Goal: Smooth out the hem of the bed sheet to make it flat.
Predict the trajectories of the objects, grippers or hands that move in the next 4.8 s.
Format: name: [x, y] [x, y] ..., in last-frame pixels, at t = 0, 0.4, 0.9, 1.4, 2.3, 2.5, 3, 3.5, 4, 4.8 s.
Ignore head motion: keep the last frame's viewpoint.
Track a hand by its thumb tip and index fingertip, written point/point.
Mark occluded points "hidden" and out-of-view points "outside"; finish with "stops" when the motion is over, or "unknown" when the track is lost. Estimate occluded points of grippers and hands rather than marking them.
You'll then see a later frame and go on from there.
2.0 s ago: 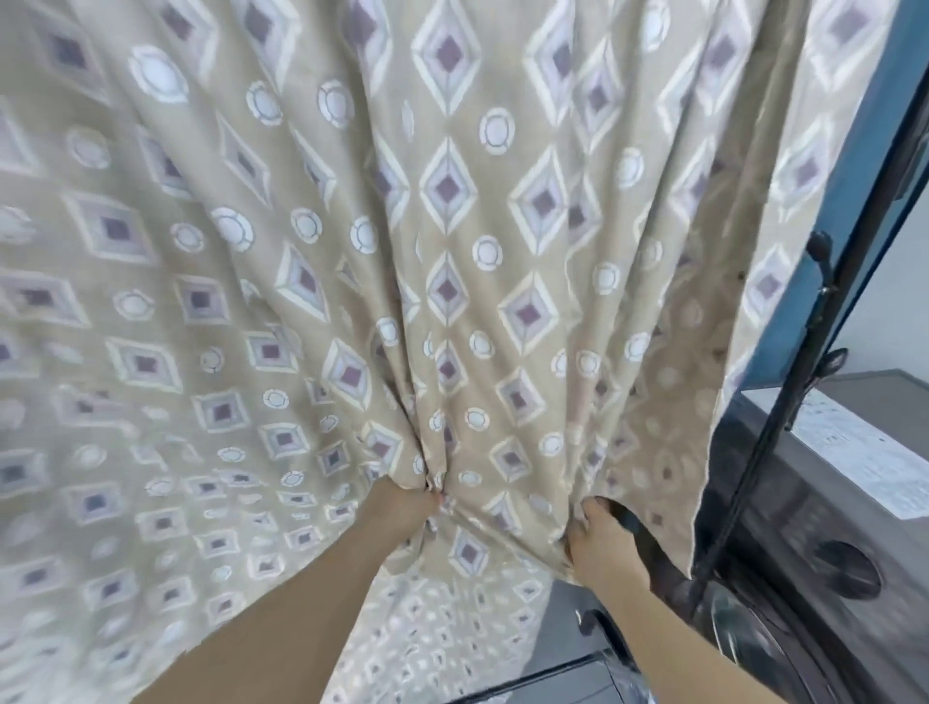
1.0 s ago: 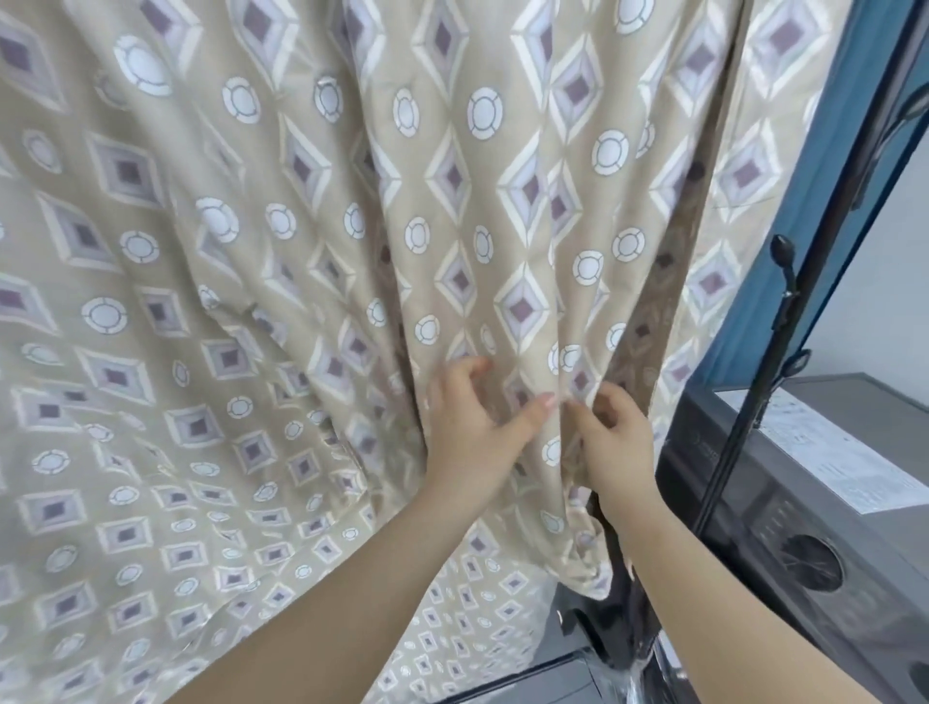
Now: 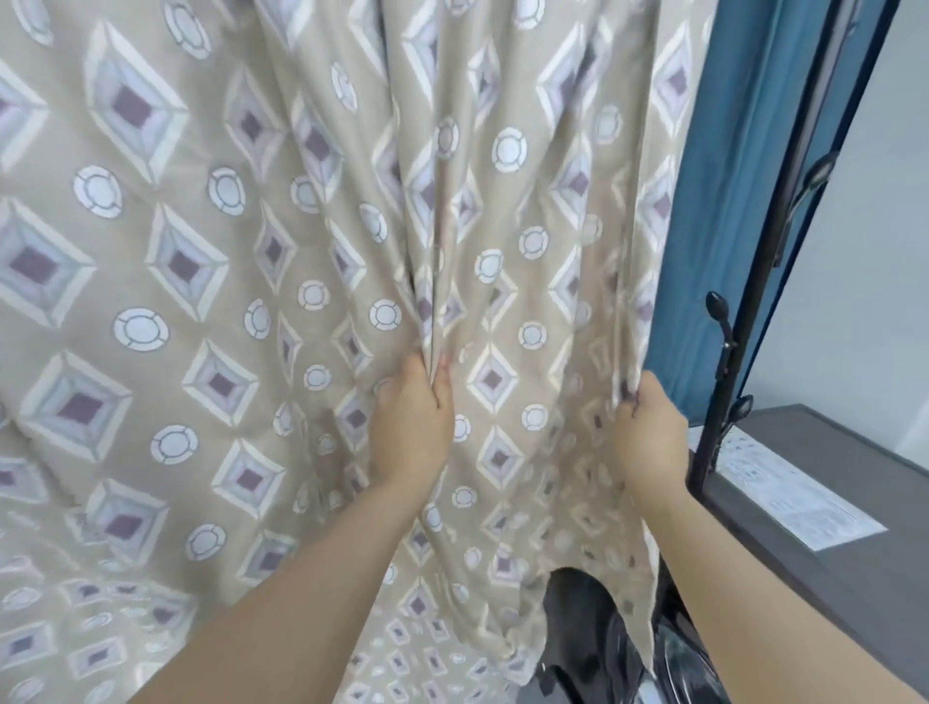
beige patterned bed sheet: [334, 319] [321, 322] [339, 176] [445, 104] [544, 63] [575, 84] [650, 101] [611, 88] [568, 202] [570, 290]
left hand: [443, 349]/[433, 377] [428, 386]/[381, 367] [496, 86]/[454, 21] outside outside outside outside [724, 93]/[741, 53] [671, 310]/[621, 246] [699, 343]/[676, 348]
right hand: [640, 407]/[633, 410] [600, 428]/[609, 404] [705, 130]/[760, 22] outside outside outside outside [927, 22]/[867, 34] [771, 277]/[767, 293] [748, 353]/[739, 353]

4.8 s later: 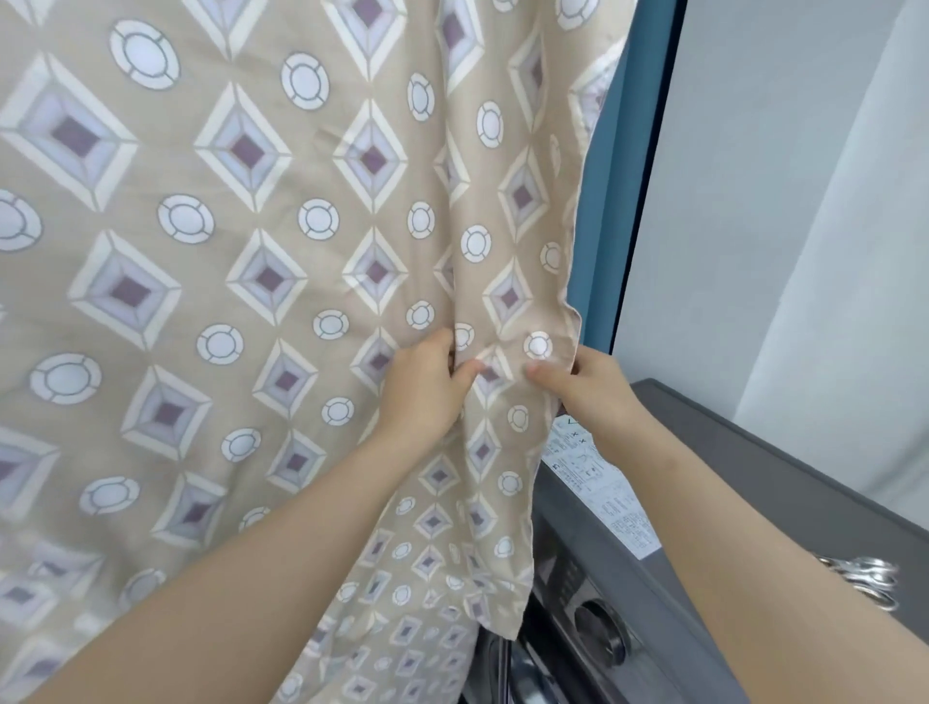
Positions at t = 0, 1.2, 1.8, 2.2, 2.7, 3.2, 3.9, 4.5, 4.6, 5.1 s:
beige patterned bed sheet: [298, 305] [321, 340] [288, 340] [284, 341] [272, 335] [310, 359] [306, 379] [305, 366] [307, 364] [302, 383]
left hand: [478, 354]/[453, 363] [457, 423]/[430, 423] [362, 409]/[230, 395] [443, 427]/[343, 366] [397, 428]/[383, 438] [404, 429]/[385, 445] [442, 523]/[428, 522] [436, 459]/[414, 478] [434, 463]/[409, 479] [437, 503]/[410, 514]
right hand: [529, 363]/[520, 363] [555, 396]/[555, 399] [475, 410]/[478, 390] [479, 399]/[450, 403] [473, 383]/[464, 384] [545, 335]/[536, 345] [551, 431]/[550, 460] [564, 352]/[560, 386] [559, 357]/[550, 382] [556, 376]/[546, 398]

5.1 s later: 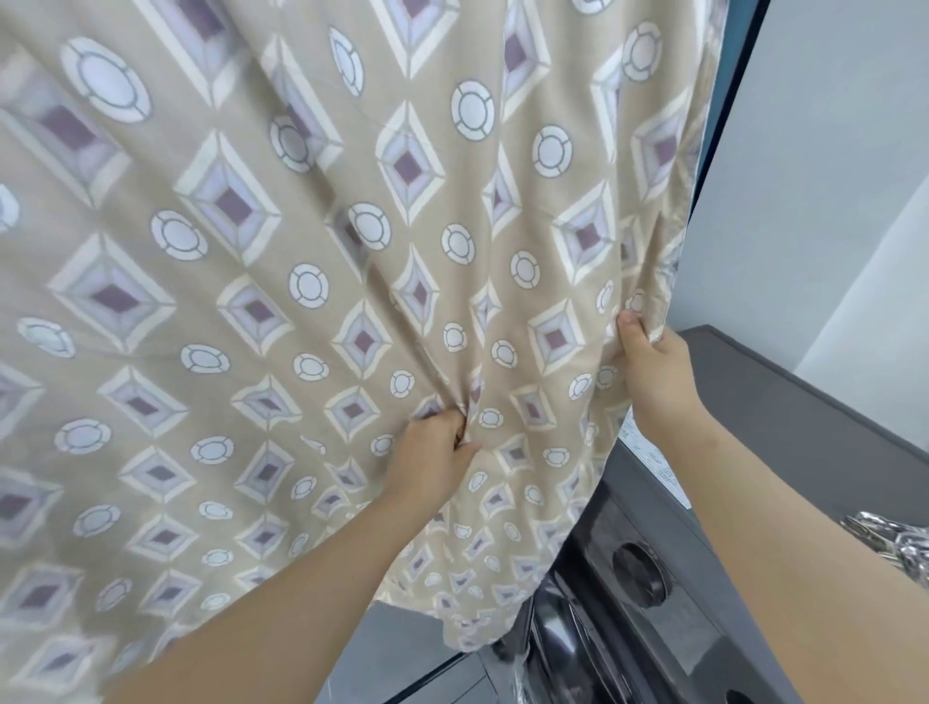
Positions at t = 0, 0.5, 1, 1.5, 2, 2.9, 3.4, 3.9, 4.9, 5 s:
beige patterned bed sheet: [341, 305] [328, 295] [342, 276] [341, 267] [327, 158] outside outside outside outside outside
left hand: [479, 437]/[453, 447] [467, 458]/[443, 467] [469, 423]/[447, 441] [476, 442]/[446, 460] [543, 271]/[536, 265] outside outside outside outside outside
right hand: [622, 310]/[608, 334] [599, 305]/[617, 320] [646, 320]/[651, 356] [656, 337]/[656, 359] [615, 235]/[619, 214] outside outside outside outside outside

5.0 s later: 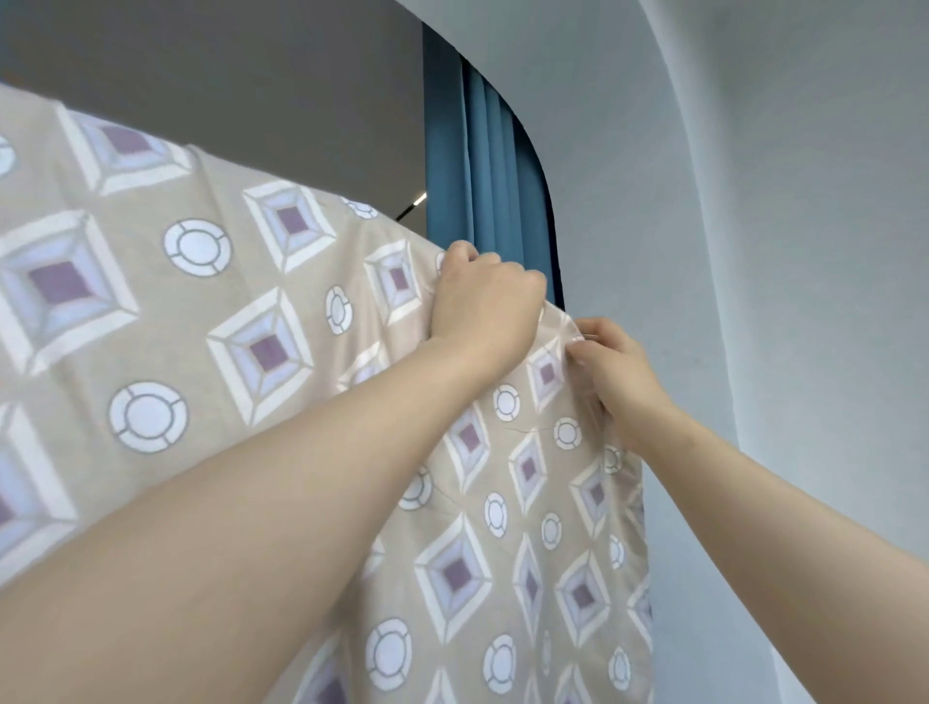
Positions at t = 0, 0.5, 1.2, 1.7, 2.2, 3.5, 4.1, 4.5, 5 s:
beige patterned bed sheet: [312, 377] [304, 408] [323, 397] [308, 450] [233, 523] [260, 675] outside outside outside
left hand: [522, 281]/[523, 297] [507, 328]/[510, 312] [498, 319]/[490, 318] [501, 397]/[498, 366] [406, 543]/[384, 472] outside outside outside outside
right hand: [567, 347]/[553, 334] [569, 439]/[580, 437] [633, 390]/[622, 399] [634, 389]/[648, 378] [560, 560]/[562, 557] outside outside outside outside

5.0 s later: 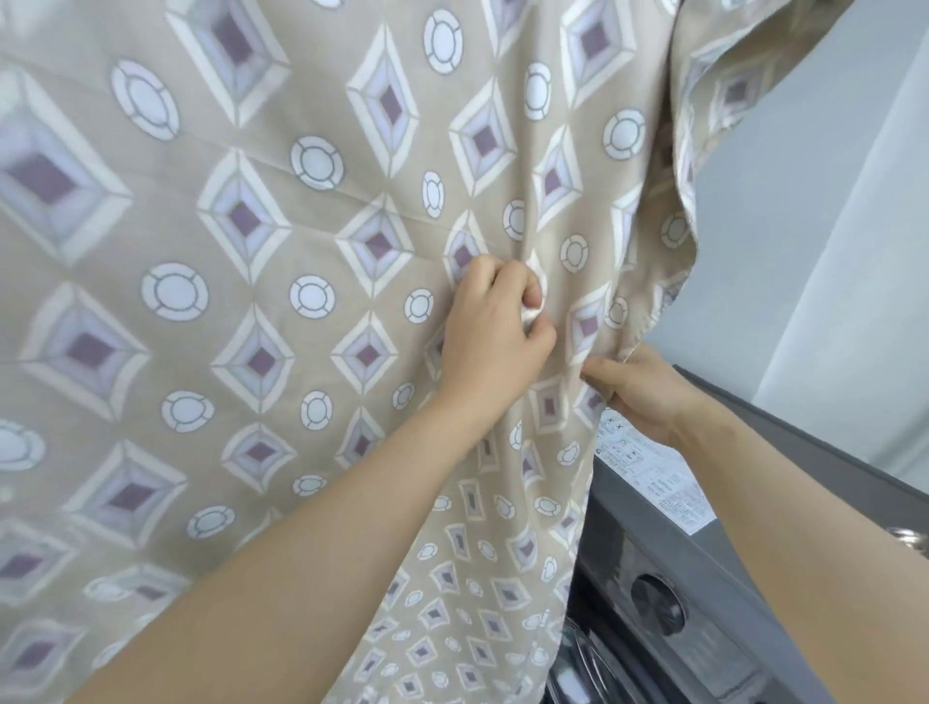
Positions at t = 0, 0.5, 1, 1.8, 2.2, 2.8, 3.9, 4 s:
beige patterned bed sheet: [341, 305] [415, 277] [411, 329] [391, 383] [388, 377] [400, 329] [458, 104] [452, 108]
left hand: [531, 320]/[531, 305] [537, 312]/[532, 280] [529, 356]/[521, 358] [534, 402]/[527, 410] [529, 424]/[523, 432] [540, 390]/[528, 402] [680, 49]/[693, 39] [686, 55]/[696, 42]
right hand: [570, 362]/[566, 364] [697, 326]/[696, 337] [662, 377]/[654, 372] [659, 389]/[654, 377] [654, 394]/[654, 388] [644, 383]/[636, 385] outside outside

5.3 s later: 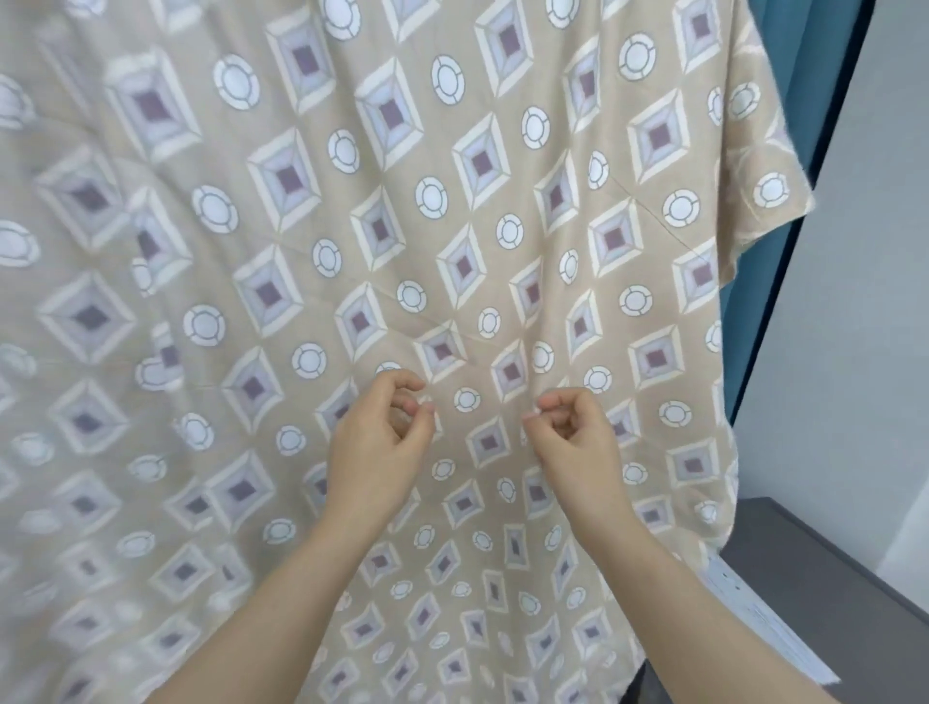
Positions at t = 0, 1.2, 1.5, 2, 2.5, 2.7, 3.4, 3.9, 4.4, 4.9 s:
beige patterned bed sheet: [392, 334] [82, 208] [52, 201] [70, 129] [158, 86] [169, 69] [264, 78] [258, 75] [112, 48] outside
left hand: [429, 400]/[428, 391] outside outside outside outside outside outside outside outside outside
right hand: [526, 416]/[536, 406] [176, 253]/[176, 232] [152, 235]/[143, 210] outside outside outside outside outside outside outside

